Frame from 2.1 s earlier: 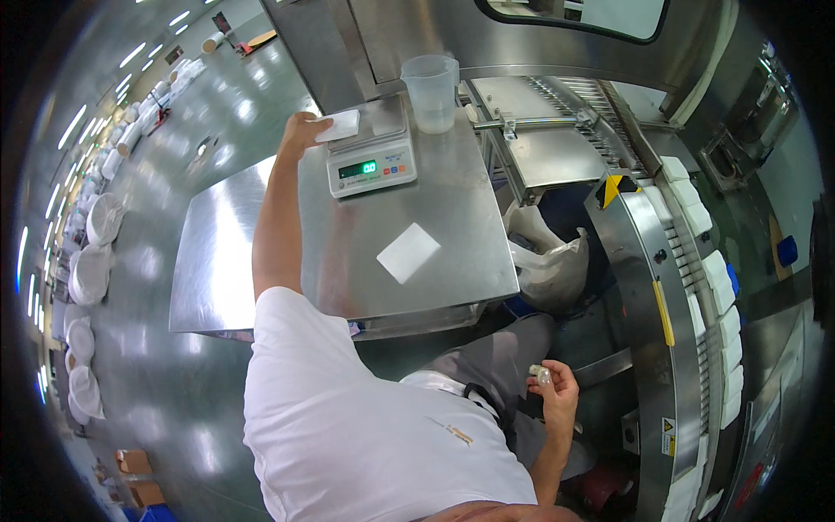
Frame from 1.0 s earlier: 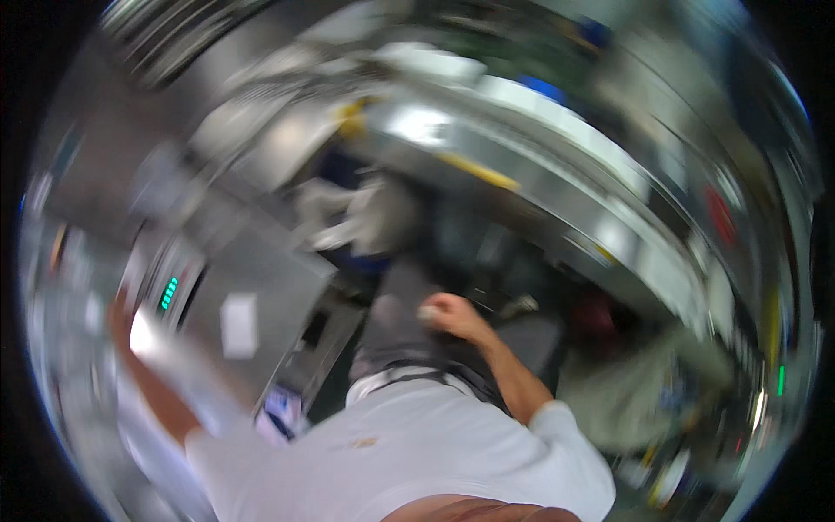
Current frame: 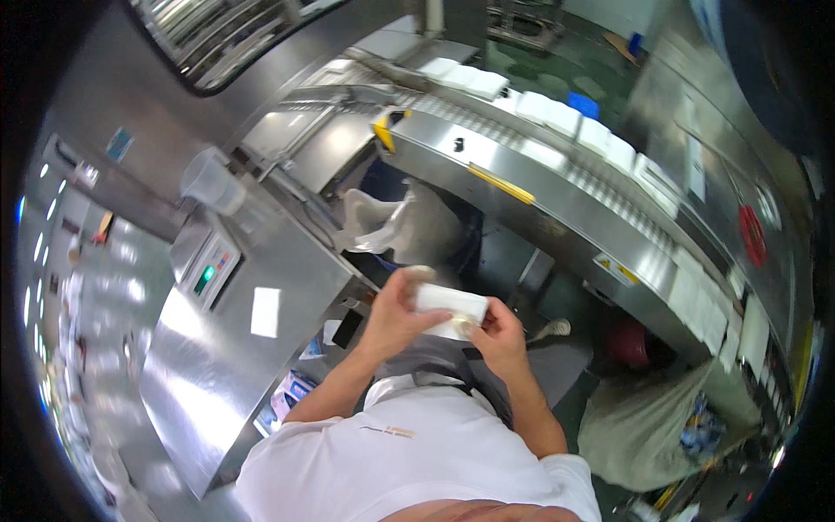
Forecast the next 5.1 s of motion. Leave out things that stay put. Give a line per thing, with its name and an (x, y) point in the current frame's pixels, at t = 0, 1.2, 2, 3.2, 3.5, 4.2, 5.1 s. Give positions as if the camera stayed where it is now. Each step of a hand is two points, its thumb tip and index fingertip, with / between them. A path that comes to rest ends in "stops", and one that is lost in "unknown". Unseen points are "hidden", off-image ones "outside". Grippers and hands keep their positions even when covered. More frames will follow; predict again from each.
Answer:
stack of white folded wipes: (451, 311) (513, 305) (473, 275) (494, 294) (497, 293) (501, 297) (493, 288)
left hand: (447, 316)/(432, 277) (500, 307)/(508, 270) (456, 258)/(489, 256) (483, 271)/(511, 263) (483, 268)/(514, 262) (489, 286)/(514, 259) (485, 297)/(477, 251)
right hand: (462, 326)/(466, 307) (586, 338)/(570, 328) (489, 338)/(510, 279) (493, 342)/(522, 297) (496, 336)/(524, 295) (490, 339)/(524, 296) (508, 316)/(528, 296)

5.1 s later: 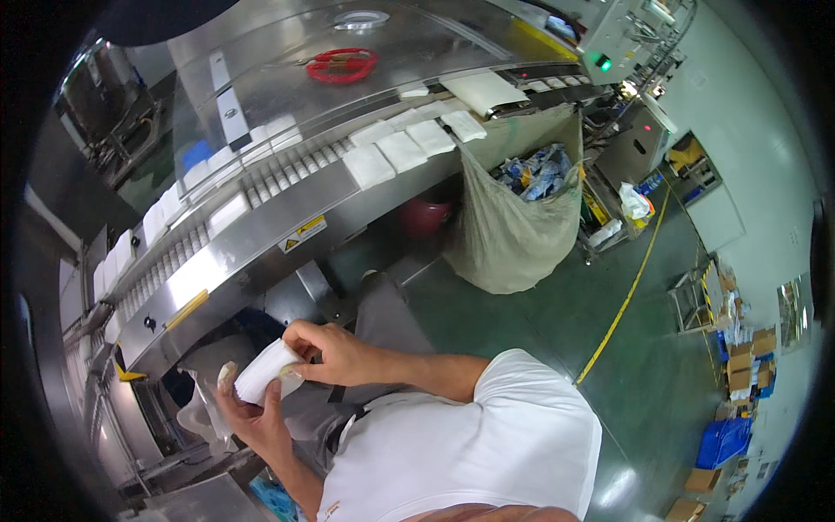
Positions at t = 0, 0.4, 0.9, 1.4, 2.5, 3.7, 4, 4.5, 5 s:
stack of white folded wipes: (267, 372) (274, 374) (258, 390) hidden outside hidden hidden outside outside
left hand: (274, 382)/(233, 366) (287, 388)/(236, 367) (262, 403)/(244, 393) unknown
right hand: (298, 372)/(288, 345) (300, 372)/(285, 350) (281, 382)/(263, 360) (276, 405)/(261, 396) (299, 384)/(295, 376) (296, 385)/(292, 377) (300, 393)/(297, 383) (304, 385)/(299, 375) (308, 373)/(306, 364)

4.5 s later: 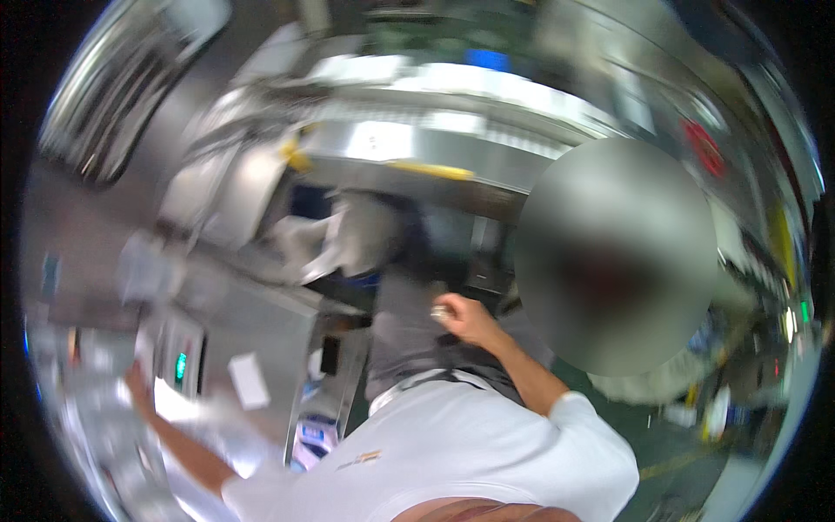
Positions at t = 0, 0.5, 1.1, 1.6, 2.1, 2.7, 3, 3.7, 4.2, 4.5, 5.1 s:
stack of white folded wipes: (145, 350) (154, 340) (154, 356) (155, 356) (158, 402) (378, 264) (499, 259) (582, 255) (590, 255) (589, 255) (616, 201)
left hand: (143, 366)/(138, 361) (137, 352)/(144, 351) (142, 355)/(155, 372) (146, 358)/(161, 373) (150, 395)/(149, 388) (362, 267)/(349, 240) (495, 263)/(485, 225) (575, 243)/(574, 215) (588, 242)/(588, 211) (579, 250)/(583, 208) (616, 190)/(613, 162)
right hand: (438, 317)/(439, 305) (448, 310)/(450, 301) (420, 296)/(416, 288) (151, 336)/(150, 319) (155, 358)/(159, 353) (435, 240)/(392, 245) (506, 271)/(507, 249) (580, 264)/(579, 245) (587, 266)/(586, 250) (589, 266)/(586, 254) (613, 232)/(606, 226)

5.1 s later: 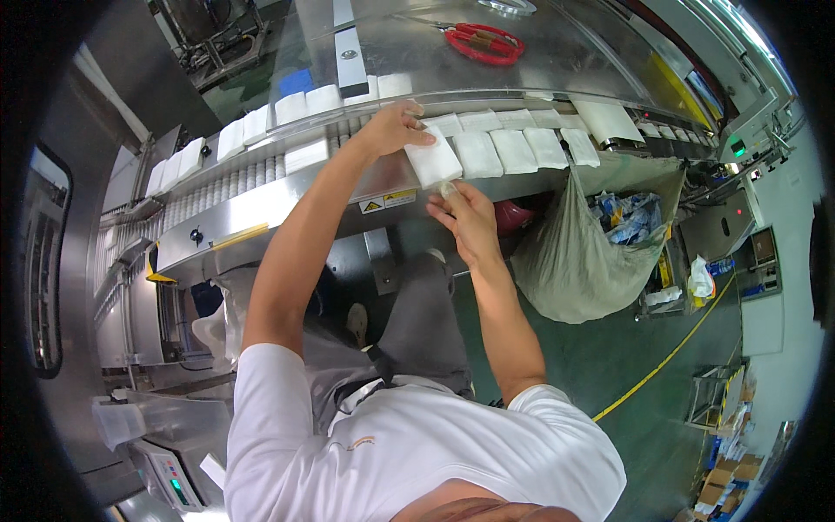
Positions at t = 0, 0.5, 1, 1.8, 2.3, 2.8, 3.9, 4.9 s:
stack of white folded wipes: (432, 157) (509, 225) stops
stack of white folded wipes: (214, 471) (214, 471) (214, 471) (231, 485) outside (180, 475) hidden hidden
left hand: (434, 144)/(425, 116) (420, 132)/(409, 110) (310, 373)/(288, 358) (229, 478)/(203, 472) outside (194, 495)/(182, 489) (374, 419)/(372, 411) (357, 424)/(354, 420)
right hand: (447, 188)/(441, 185) (448, 204)/(440, 203) (386, 307)/(383, 305) (373, 323)/(374, 318) (376, 328)/(378, 323) (423, 320)/(424, 318) (453, 359)/(458, 354) (518, 327)/(522, 329)

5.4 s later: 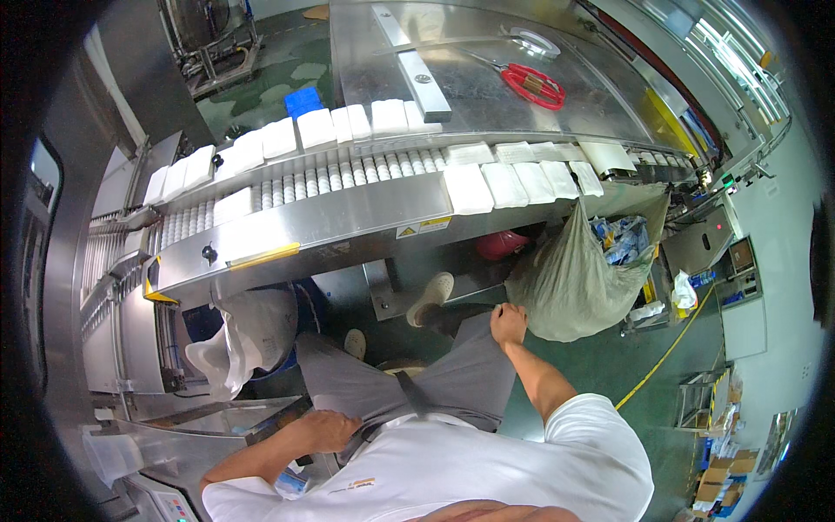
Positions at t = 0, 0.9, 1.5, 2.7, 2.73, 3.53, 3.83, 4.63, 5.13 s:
left hand: (346, 437)/(349, 427) (354, 447)/(346, 441) (345, 447)/(340, 441) (374, 436)/(364, 431) (376, 437)/(365, 433) (345, 444)/(342, 441) (337, 441)/(345, 438) (346, 442)/(344, 433) (345, 438)/(343, 431)
right hand: (497, 306)/(500, 308) (499, 308)/(502, 309) (498, 309)/(502, 310) (511, 302)/(516, 303) (510, 302)/(516, 303) (502, 309)/(504, 312) stops

